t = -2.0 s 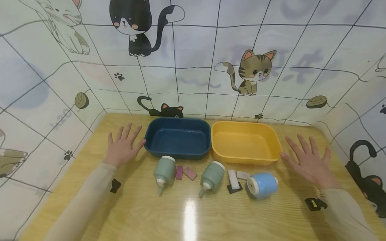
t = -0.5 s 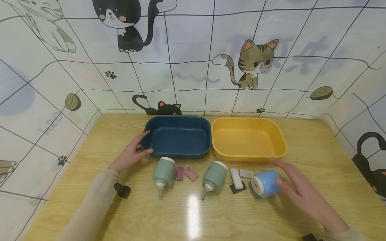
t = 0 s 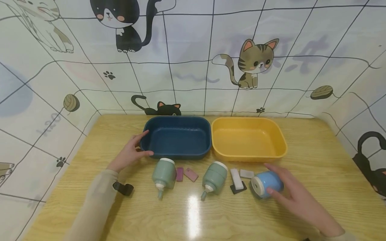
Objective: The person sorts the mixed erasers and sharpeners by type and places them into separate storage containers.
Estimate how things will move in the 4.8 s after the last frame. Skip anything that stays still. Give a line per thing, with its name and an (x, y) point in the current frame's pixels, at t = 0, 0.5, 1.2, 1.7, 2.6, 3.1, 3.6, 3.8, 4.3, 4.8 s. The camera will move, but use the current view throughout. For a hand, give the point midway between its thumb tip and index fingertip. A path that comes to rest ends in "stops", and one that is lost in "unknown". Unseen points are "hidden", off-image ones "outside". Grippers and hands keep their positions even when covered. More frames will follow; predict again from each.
blue pencil sharpener: (267, 185) (266, 185) (266, 184) (266, 182) (263, 171) (259, 167) (256, 160) (257, 158) (256, 153) (257, 146)
right hand: (268, 177) (263, 184) (262, 182) (262, 179) (260, 170) (256, 165) (254, 160) (254, 156) (254, 150) (256, 143)

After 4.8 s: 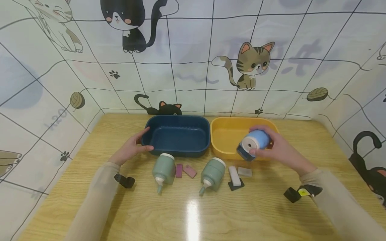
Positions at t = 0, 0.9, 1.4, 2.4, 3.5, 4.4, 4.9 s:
blue pencil sharpener: (254, 143) (256, 136) (255, 134) (255, 135) (257, 129) stops
right hand: (253, 140) (255, 131) (254, 130) (254, 130) (254, 125) stops

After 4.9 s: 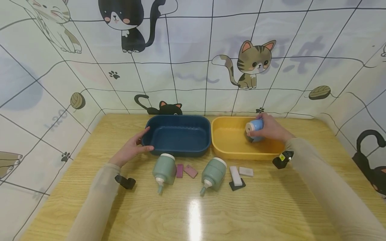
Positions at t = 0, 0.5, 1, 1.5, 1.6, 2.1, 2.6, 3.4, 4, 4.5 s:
right hand: (255, 126) (260, 123) (264, 121) (261, 126) (259, 128) (244, 145) (240, 153) (232, 161) (219, 167) (216, 171)

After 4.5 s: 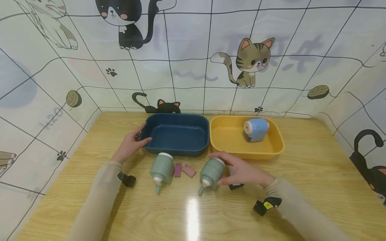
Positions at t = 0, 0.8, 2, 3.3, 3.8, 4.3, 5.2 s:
green pencil sharpener: (212, 173) (212, 173) (216, 175) (216, 175) (215, 174) (215, 173) (219, 166)

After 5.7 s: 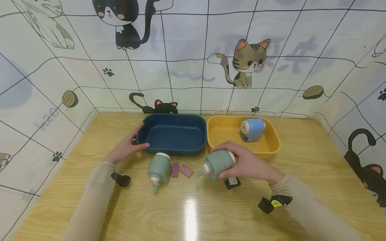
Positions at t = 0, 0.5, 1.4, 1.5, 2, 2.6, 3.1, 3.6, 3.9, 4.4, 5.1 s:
green pencil sharpener: (219, 163) (223, 161) (232, 156) (233, 155) (241, 147) (247, 143) (252, 140) (258, 136) (259, 135) (262, 136) (260, 138)
right hand: (218, 164) (222, 160) (232, 155) (233, 153) (241, 144) (247, 139) (252, 136) (259, 131) (261, 130) (263, 131) (260, 135)

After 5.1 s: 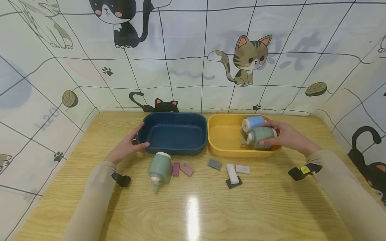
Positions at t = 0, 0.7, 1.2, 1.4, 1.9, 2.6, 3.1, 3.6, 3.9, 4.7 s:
right hand: (262, 134) (261, 138) (266, 133) (267, 133) (261, 132) (248, 136) (235, 144) (223, 154) (215, 155) (200, 164)

